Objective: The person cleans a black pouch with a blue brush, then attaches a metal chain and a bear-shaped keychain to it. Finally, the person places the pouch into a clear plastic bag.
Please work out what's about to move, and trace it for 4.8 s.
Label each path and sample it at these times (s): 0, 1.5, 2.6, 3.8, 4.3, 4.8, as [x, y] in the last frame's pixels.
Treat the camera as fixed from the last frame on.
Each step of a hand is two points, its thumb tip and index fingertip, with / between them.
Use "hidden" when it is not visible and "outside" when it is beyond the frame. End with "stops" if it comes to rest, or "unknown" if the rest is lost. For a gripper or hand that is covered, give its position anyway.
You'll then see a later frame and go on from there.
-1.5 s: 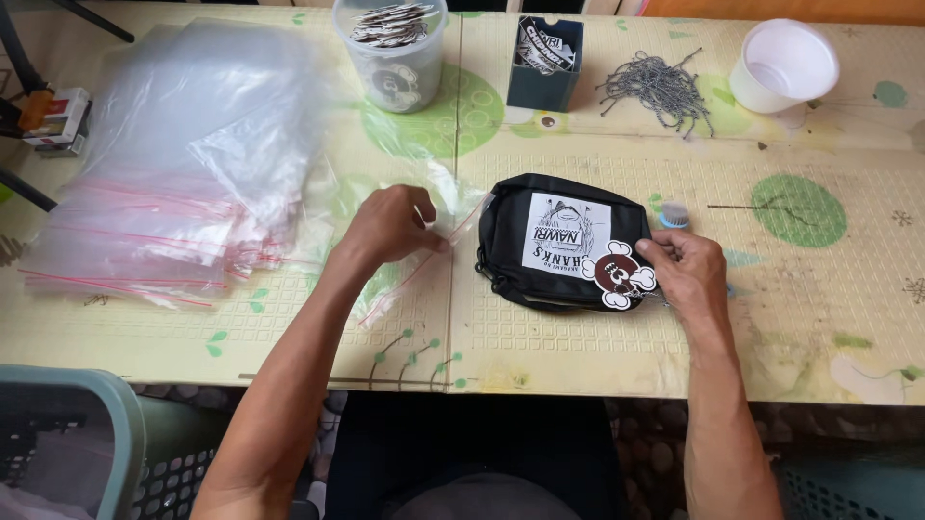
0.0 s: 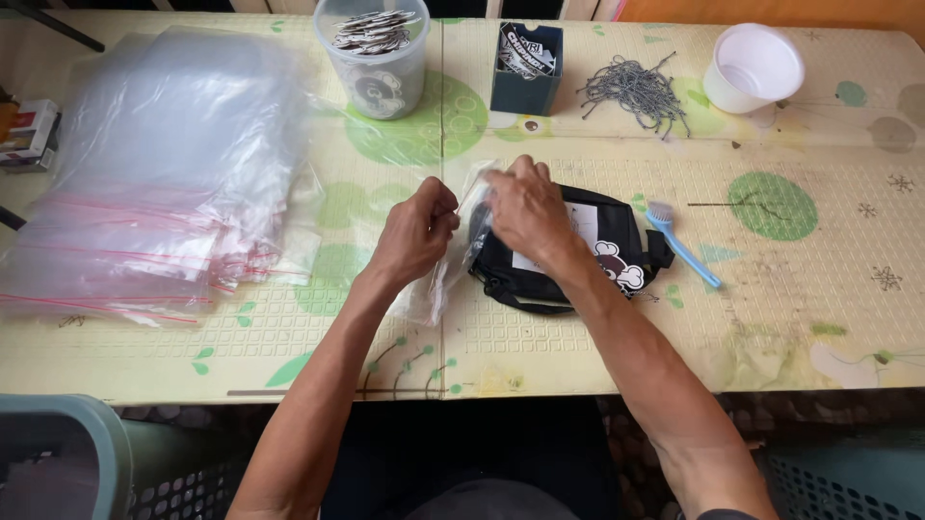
black pouch with white label and bear keychain: [567, 253] [587, 246] [574, 252] [570, 259] [532, 243] [459, 216]
clear plastic zip bag: [405, 231] [416, 213] [417, 210] [427, 209] [424, 213] [430, 206]
left hand: [452, 218]/[452, 209] [474, 209]/[481, 202] [485, 241]/[486, 212] [477, 282]/[470, 259] [484, 288]/[484, 267] [484, 285]/[484, 265]
right hand: [490, 198]/[486, 186] [656, 237]/[662, 229] [641, 232]/[643, 234] [630, 245]/[638, 246] [593, 225]/[602, 224] [542, 212]/[552, 203]

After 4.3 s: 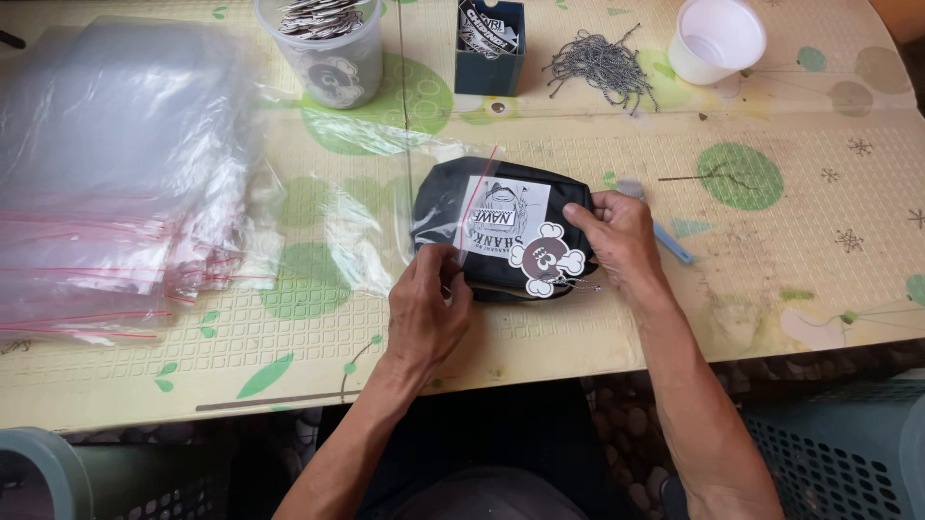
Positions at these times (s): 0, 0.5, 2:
black pouch with white label and bear keychain: [504, 228] [427, 205] [455, 231]
clear plastic zip bag: [387, 205] [393, 197] [457, 239]
left hand: [456, 279]/[454, 257] [456, 276]/[454, 255] [328, 278]/[321, 262]
right hand: [563, 206]/[573, 205] [512, 196]/[521, 186] [543, 223]/[542, 205]

